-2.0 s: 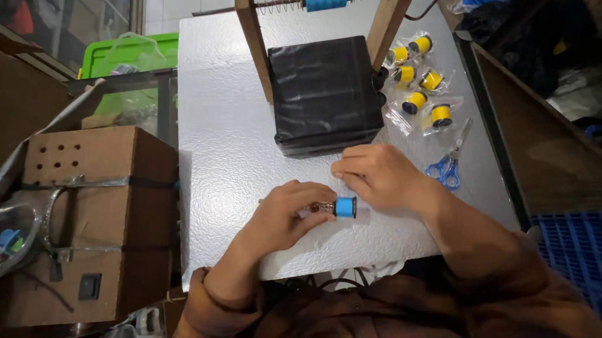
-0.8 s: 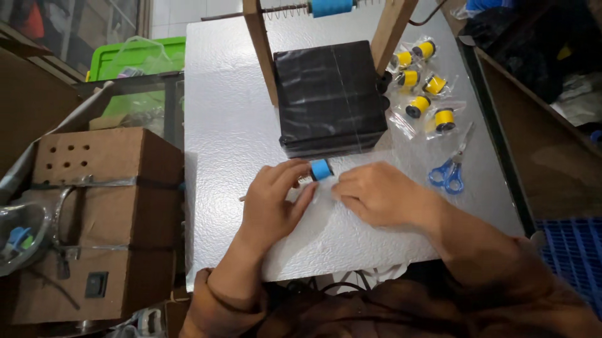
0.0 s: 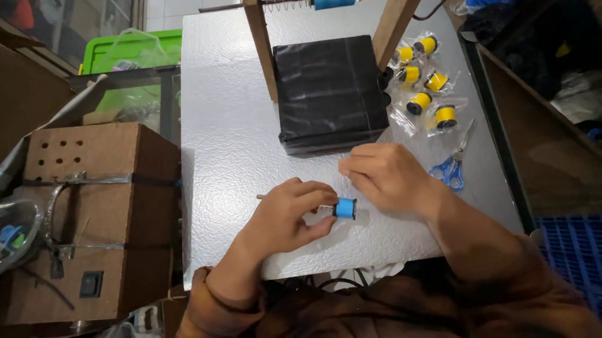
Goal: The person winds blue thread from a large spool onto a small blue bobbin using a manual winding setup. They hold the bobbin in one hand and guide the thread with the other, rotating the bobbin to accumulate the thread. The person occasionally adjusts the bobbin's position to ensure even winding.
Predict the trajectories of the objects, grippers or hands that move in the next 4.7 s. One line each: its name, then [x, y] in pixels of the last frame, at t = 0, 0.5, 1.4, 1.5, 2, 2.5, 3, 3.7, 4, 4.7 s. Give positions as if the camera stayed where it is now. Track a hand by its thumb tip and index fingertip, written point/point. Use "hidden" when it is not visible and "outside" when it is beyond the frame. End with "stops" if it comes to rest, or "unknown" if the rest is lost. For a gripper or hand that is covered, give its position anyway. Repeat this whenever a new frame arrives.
small blue thread bobbin on a metal rod: [343, 208] [343, 202] [338, 193] [344, 201] [343, 204] [336, 188] [332, 181] [330, 185] [324, 171] [336, 193]
left hand: [336, 216]/[338, 205] [336, 212]/[339, 198] [327, 205]/[329, 193] [334, 209]/[340, 196] [334, 213]/[336, 200] [329, 200]/[330, 182] [326, 197]/[324, 179] [321, 196]/[325, 185] [319, 185]/[315, 169] [326, 204]/[330, 194]
right hand: [345, 166]/[352, 184] [345, 167]/[352, 182] [342, 175]/[352, 188] [343, 176]/[349, 187] [344, 169]/[340, 182] [346, 179]/[347, 185] [347, 180]/[355, 189] [344, 187]/[355, 199] [340, 187]/[351, 196] [345, 178]/[354, 193]

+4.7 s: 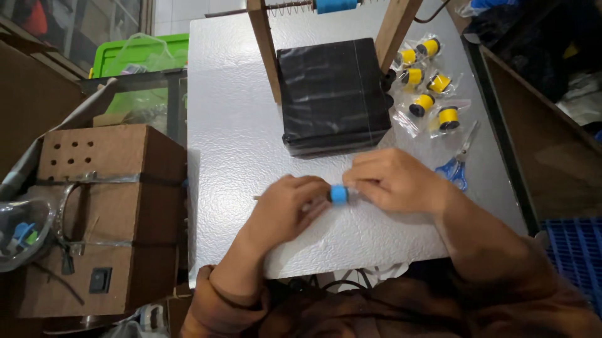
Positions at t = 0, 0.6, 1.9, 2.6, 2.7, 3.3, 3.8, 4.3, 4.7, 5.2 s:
small blue thread bobbin on a metal rod: [338, 194] [344, 200] [327, 175] [337, 196] [332, 180] [317, 166] [325, 176] [322, 170] [326, 171] [327, 172]
left hand: [328, 204]/[332, 194] [336, 211]/[339, 197] [322, 188]/[322, 173] [331, 209]/[332, 192] [325, 196]/[323, 177] [313, 179]/[310, 165] [321, 187]/[320, 175] [317, 182]/[317, 170] [320, 186]/[318, 168] [321, 187]/[319, 170]
right hand: [347, 179]/[356, 194] [348, 171]/[353, 184] [347, 181]/[357, 197] [348, 179]/[346, 188] [347, 187]/[348, 195] [343, 197]/[345, 206] [346, 190]/[355, 200] [342, 195]/[350, 207] stops

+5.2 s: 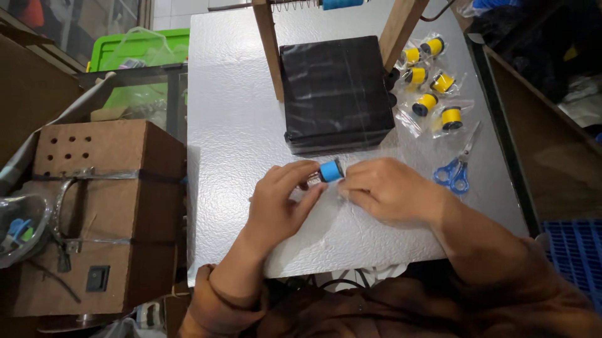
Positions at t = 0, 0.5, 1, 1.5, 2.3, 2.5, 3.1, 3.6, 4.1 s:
small blue thread bobbin on a metal rod: [329, 171] [326, 172] [335, 175] [344, 194] [326, 167] [343, 192] [349, 198] [348, 202] [357, 210]
left hand: [323, 186]/[321, 168] [321, 185]/[320, 172] [329, 188]/[330, 175] [335, 204]/[337, 193] [324, 182]/[319, 165] [333, 202]/[338, 190] [341, 210]/[344, 193] [339, 211]/[342, 196] [347, 217]/[353, 204]
right hand: [344, 189]/[352, 201] [345, 200]/[350, 209] [347, 190]/[358, 203] [345, 178]/[359, 194] [341, 187]/[348, 199] [345, 183]/[351, 194] [347, 171]/[356, 187] [349, 175]/[354, 190] [350, 178]/[355, 193]

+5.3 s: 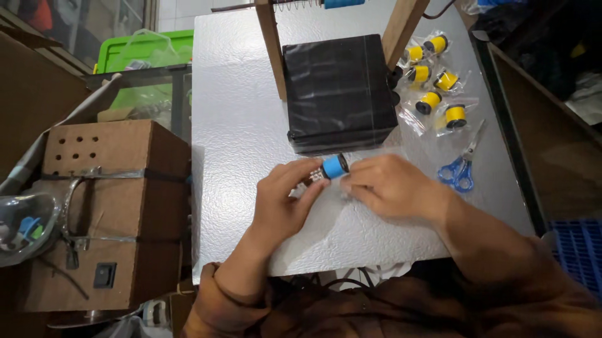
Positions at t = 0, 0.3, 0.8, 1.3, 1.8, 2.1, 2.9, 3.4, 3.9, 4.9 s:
small blue thread bobbin on a metal rod: [332, 167] [354, 204] [352, 200] [347, 195] [354, 214] [330, 173] [346, 197] [351, 201] [354, 210] [354, 210]
left hand: [326, 182]/[322, 165] [345, 212]/[349, 198] [342, 208]/[345, 196] [337, 206]/[342, 193] [347, 220]/[353, 205] [326, 187]/[326, 175] [337, 210]/[339, 191] [342, 212]/[346, 194] [347, 217]/[349, 204] [347, 219]/[351, 202]
right hand: [348, 186]/[357, 196] [350, 172]/[358, 186] [349, 175]/[351, 187] [351, 173]/[353, 181] [351, 173]/[361, 188] [346, 192]/[359, 204] [349, 178]/[353, 189] [350, 172]/[353, 186] [351, 168]/[353, 181] [350, 170]/[357, 186]

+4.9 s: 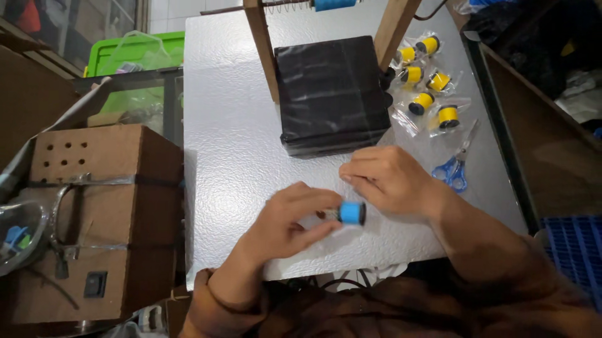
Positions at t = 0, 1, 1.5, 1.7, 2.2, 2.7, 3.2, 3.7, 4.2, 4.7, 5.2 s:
small blue thread bobbin on a metal rod: [349, 213] [349, 215] [333, 187] [334, 191] [335, 196] [347, 215] [315, 168] [325, 178] [340, 208] [347, 216] [332, 188]
left hand: [342, 222]/[346, 205] [338, 221]/[345, 209] [323, 202]/[327, 187] [325, 204]/[330, 190] [331, 212]/[329, 190] [338, 221]/[343, 209] [310, 182]/[310, 168] [320, 194]/[315, 173] [333, 218]/[336, 199] [338, 224]/[345, 209] [326, 202]/[328, 188]
right hand: [345, 172]/[352, 189] [345, 180]/[352, 196] [340, 199]/[353, 209] [343, 191]/[358, 204] [344, 182]/[344, 189] [343, 179]/[346, 190] [339, 191]/[346, 201] [342, 186]/[349, 197] [342, 177]/[349, 190] [346, 177]/[351, 192] [342, 195]/[350, 205]

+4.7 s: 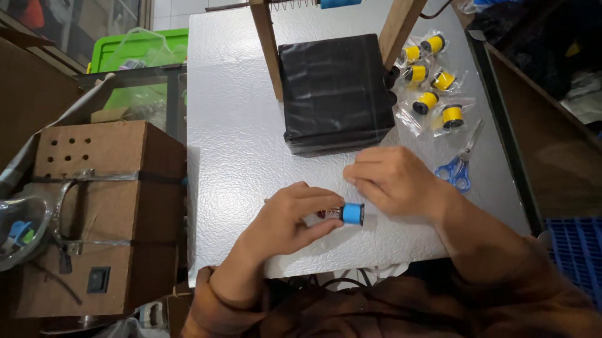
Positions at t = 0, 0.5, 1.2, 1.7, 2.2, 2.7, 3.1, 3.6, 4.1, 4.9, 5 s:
small blue thread bobbin on a metal rod: [351, 214] [336, 186] [336, 184] [326, 170] [334, 191] [346, 204] [347, 201] [338, 193] [331, 184] [340, 188] [328, 170]
left hand: [341, 221]/[349, 207] [329, 200]/[332, 185] [329, 196]/[332, 181] [320, 186]/[316, 169] [333, 206]/[326, 184] [339, 215]/[341, 197] [335, 210]/[340, 198] [329, 204]/[333, 193] [322, 197]/[326, 184] [333, 202]/[332, 182] [324, 185]/[321, 168]
right hand: [350, 174]/[355, 189] [345, 192]/[354, 202] [345, 187]/[346, 194] [342, 194]/[346, 205] [346, 184]/[353, 195] [343, 179]/[355, 192] [346, 181]/[357, 193] [344, 185]/[349, 196] [344, 192]/[354, 203] [346, 178]/[355, 188] [344, 186]/[352, 195]

